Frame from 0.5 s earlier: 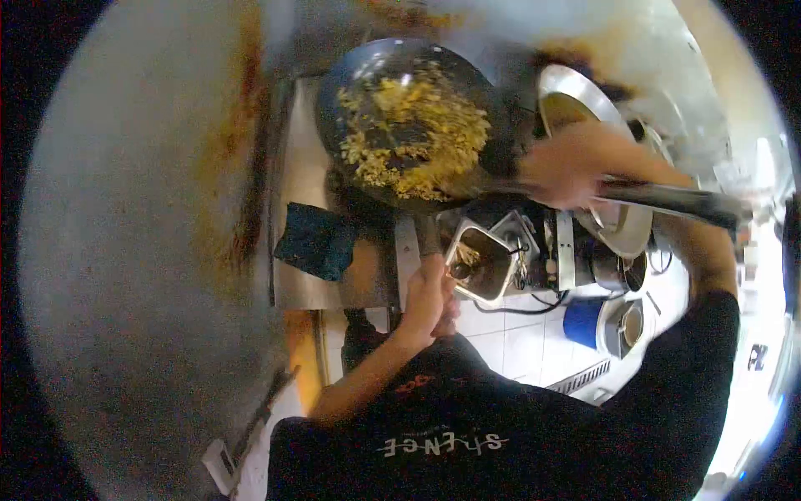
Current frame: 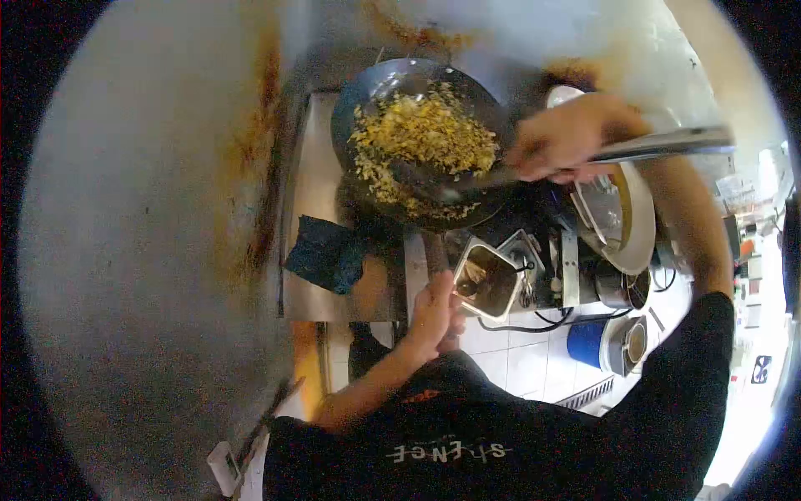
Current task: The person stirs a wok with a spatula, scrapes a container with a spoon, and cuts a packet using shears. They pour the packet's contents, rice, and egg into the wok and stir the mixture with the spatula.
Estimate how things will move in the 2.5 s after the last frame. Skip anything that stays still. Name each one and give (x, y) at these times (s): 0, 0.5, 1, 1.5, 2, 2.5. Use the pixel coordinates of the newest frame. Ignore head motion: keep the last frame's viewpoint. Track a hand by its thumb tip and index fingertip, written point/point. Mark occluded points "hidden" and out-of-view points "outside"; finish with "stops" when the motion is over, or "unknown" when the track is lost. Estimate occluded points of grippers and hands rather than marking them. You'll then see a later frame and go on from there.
black wok with long handle: (423, 145) (430, 148) (435, 152) stops
long metal spatula: (578, 157) (511, 198) (498, 227) (592, 196) (565, 181) (595, 178)
left hand: (456, 274)/(464, 294) (494, 267)/(498, 286) (480, 274)/(485, 289) (468, 273)/(472, 291) (464, 276)/(463, 294) (487, 281)/(485, 296)
right hand: (520, 184)/(537, 186) (460, 171)/(470, 180) (493, 210)/(482, 190) (543, 191)/(556, 190) (522, 187)/(541, 190) (526, 193)/(544, 192)

